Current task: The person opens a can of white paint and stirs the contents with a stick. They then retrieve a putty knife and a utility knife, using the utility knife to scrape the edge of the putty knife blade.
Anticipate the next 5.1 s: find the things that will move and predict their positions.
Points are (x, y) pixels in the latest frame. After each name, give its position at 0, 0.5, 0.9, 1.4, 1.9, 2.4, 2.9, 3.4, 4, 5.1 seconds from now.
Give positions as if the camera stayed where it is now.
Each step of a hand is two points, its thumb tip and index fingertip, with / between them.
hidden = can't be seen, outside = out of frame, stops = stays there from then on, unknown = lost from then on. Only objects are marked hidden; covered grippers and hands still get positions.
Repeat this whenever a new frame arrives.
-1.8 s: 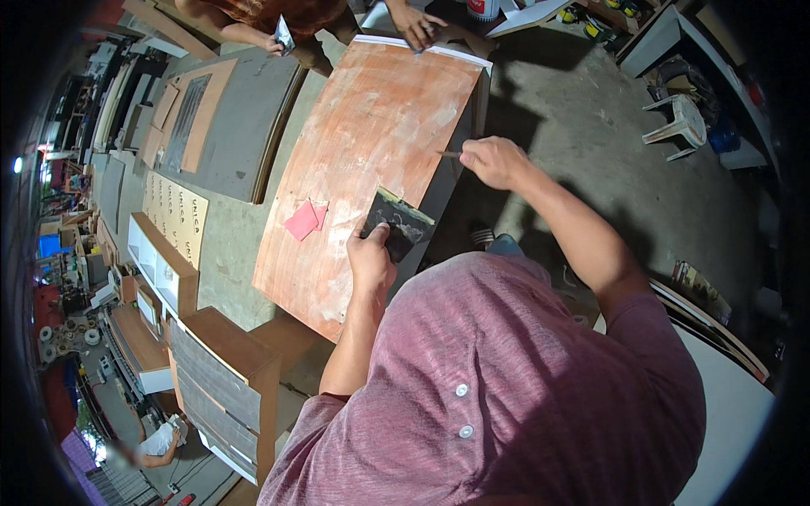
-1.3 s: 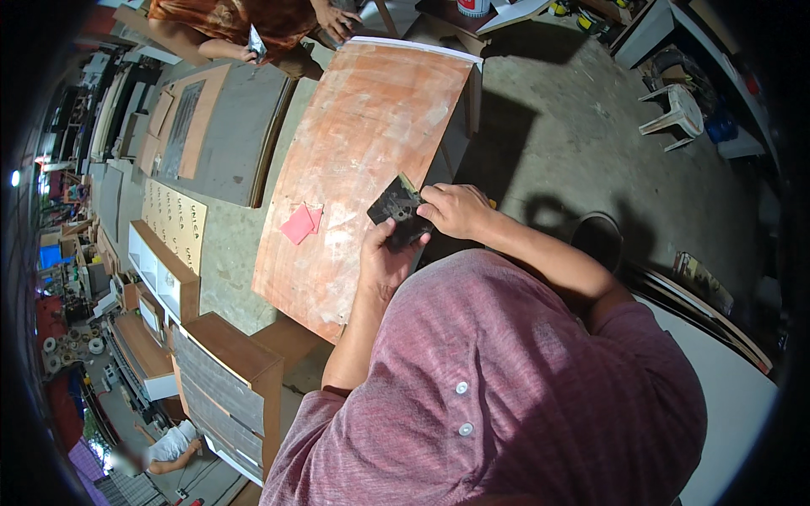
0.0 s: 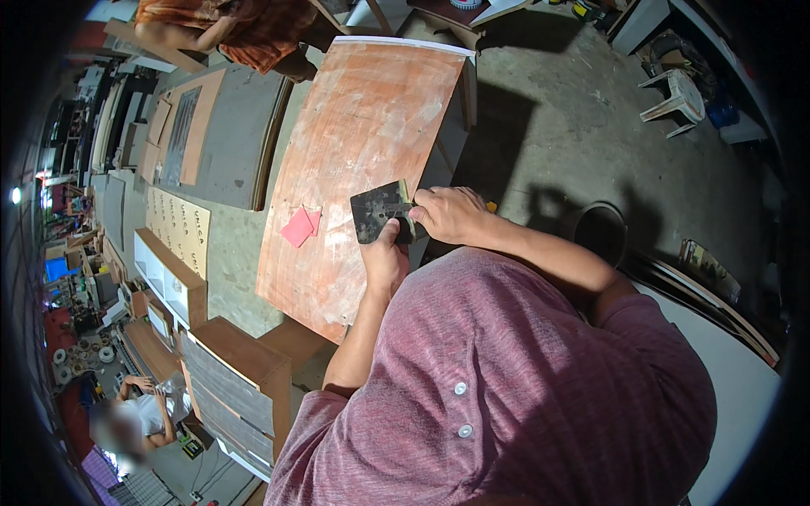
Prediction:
yellow utility knife: (437, 206) (439, 208) (470, 190) (444, 210) (446, 207) (480, 179) (446, 206) (478, 181) (447, 210) (448, 213)
right hand: (414, 210)/(426, 203) (415, 212)/(425, 207) (439, 181)/(450, 182) (421, 216)/(435, 209) (421, 213)/(436, 207) (454, 181)/(468, 182) (422, 213)/(436, 206) (450, 184)/(463, 182) (421, 215)/(439, 209) (421, 216)/(437, 212)

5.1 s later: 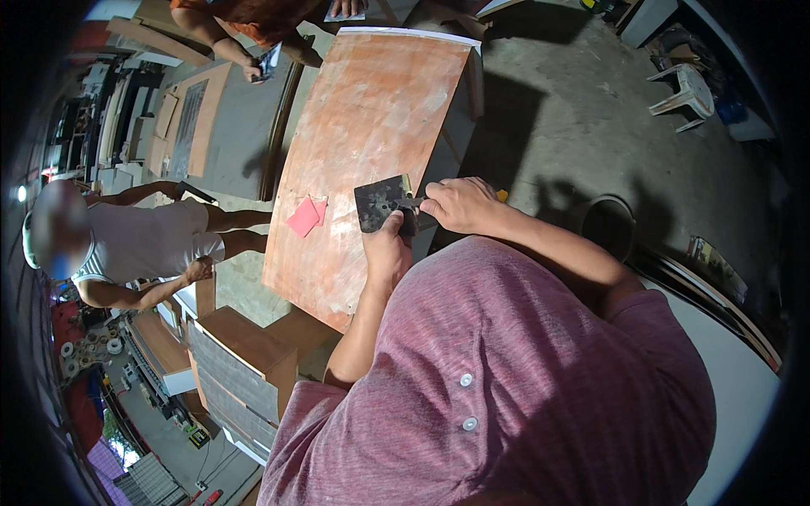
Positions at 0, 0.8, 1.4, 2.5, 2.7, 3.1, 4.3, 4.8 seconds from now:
black square putty knife: (385, 205) (386, 211) (372, 226) (377, 227) (372, 229) (376, 225) stops
yellow utility knife: (451, 200) (449, 196) (429, 208) (436, 207) (450, 183) (436, 206) stops
left hand: (398, 213)/(389, 195) (399, 221)/(392, 204) (387, 232)/(378, 215) stops
right hand: (423, 203)/(440, 200) (424, 200)/(439, 196) (407, 215)/(415, 207) (413, 207)/(420, 206) (432, 181)/(445, 185) (413, 211)/(416, 207) (415, 212)/(422, 209) (416, 211)/(429, 209)

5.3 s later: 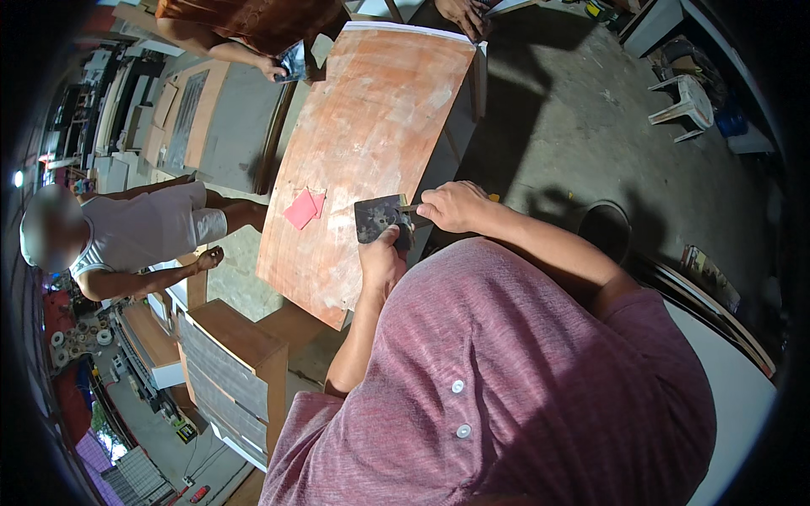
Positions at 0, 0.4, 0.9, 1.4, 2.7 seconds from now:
black square putty knife: (382, 219) (379, 220) (351, 239) (341, 236) (432, 178)
yellow utility knife: (447, 204) (444, 205) (414, 172) (388, 178) (402, 171)
left hand: (395, 227)/(390, 211) (392, 229)/(387, 214) (362, 244)/(356, 233) (354, 241)/(344, 228) (444, 193)/(436, 174)
right hand: (421, 207)/(430, 205) (417, 209)/(429, 209) (396, 183)/(400, 168) (371, 188)/(376, 183) (439, 161)/(441, 163)

